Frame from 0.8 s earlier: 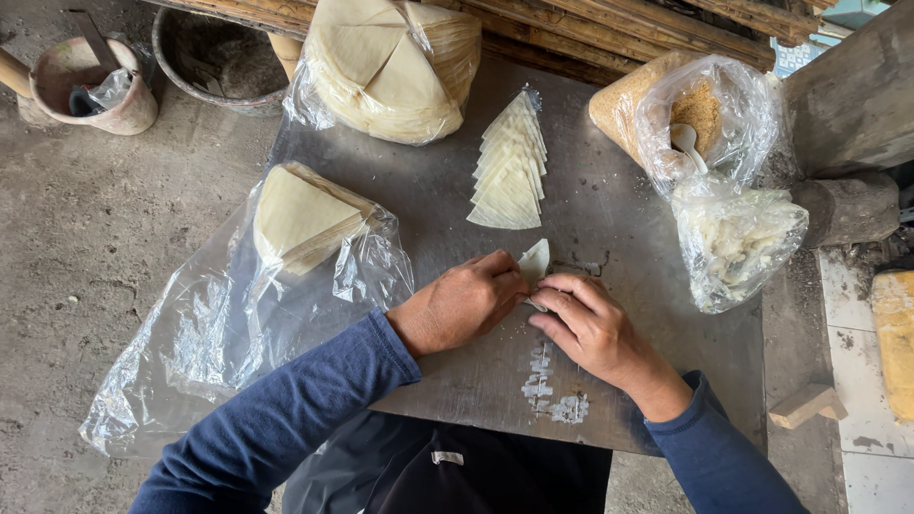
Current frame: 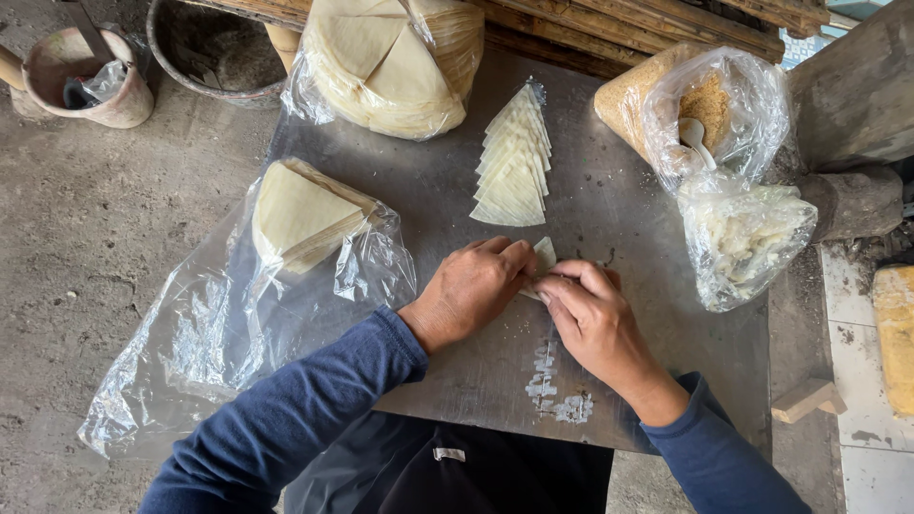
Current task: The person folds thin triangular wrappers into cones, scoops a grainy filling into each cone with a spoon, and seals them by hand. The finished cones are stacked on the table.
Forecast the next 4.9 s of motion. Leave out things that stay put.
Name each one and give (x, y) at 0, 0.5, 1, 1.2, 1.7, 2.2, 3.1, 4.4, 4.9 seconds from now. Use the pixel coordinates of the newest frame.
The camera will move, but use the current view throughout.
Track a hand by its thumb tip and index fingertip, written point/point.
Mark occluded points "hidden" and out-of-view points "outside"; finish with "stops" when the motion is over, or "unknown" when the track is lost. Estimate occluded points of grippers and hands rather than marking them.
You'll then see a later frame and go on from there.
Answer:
thin triangular wrapper: (538, 268) (537, 268) (539, 264) (537, 267) (535, 262) (537, 260) (538, 254) (545, 261) (541, 246)
left hand: (527, 280)/(524, 266) (518, 285)/(515, 269) (528, 279)/(523, 269) (524, 278)/(517, 261) (523, 274)/(519, 253) (522, 273)/(517, 256) (523, 256)/(517, 244) (508, 274)/(528, 255) (515, 248)/(526, 231)
right hand: (547, 297)/(540, 284) (540, 294)/(546, 272) (537, 291)/(537, 277) (538, 293)/(541, 263) (538, 290)/(538, 276) (541, 281)/(542, 268) (544, 274)/(545, 258) (555, 289)/(548, 260) (542, 268)/(548, 225)

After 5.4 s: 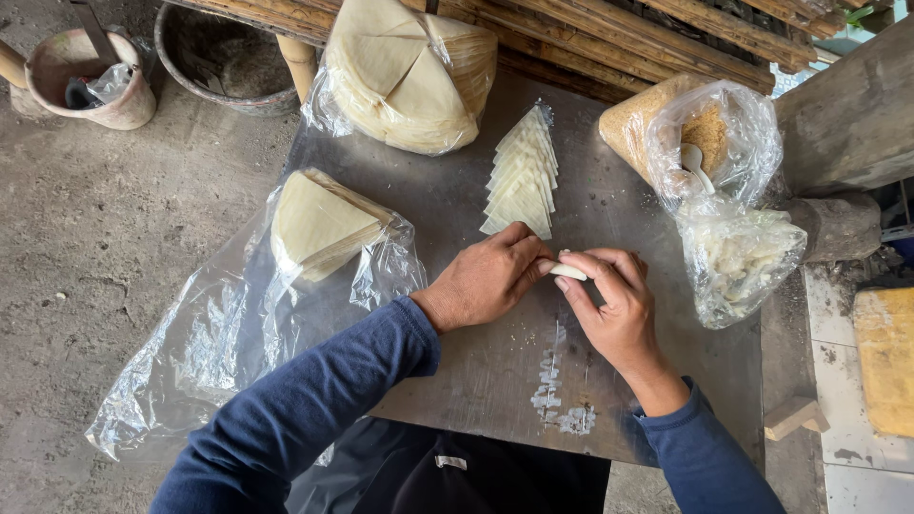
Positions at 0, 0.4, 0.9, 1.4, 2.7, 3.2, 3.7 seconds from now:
thin triangular wrapper: (567, 271) (589, 308) (472, 452) hidden hidden hidden hidden
thin triangular wrapper: (520, 211) (520, 211) (520, 211) (520, 211) (580, 167) (537, 256) (539, 275)
left hand: (550, 271)/(544, 256) (527, 230)/(522, 223) (516, 236)/(504, 232) (498, 234)/(486, 223) (501, 237)/(495, 227) (518, 250)/(509, 246) (519, 278)/(512, 273)
right hand: (560, 280)/(566, 255) (601, 321)/(606, 301) (479, 465)/(481, 449) (474, 484)/(465, 454) (598, 152)/(600, 147) (525, 293)/(525, 279) (724, 199)/(734, 183)

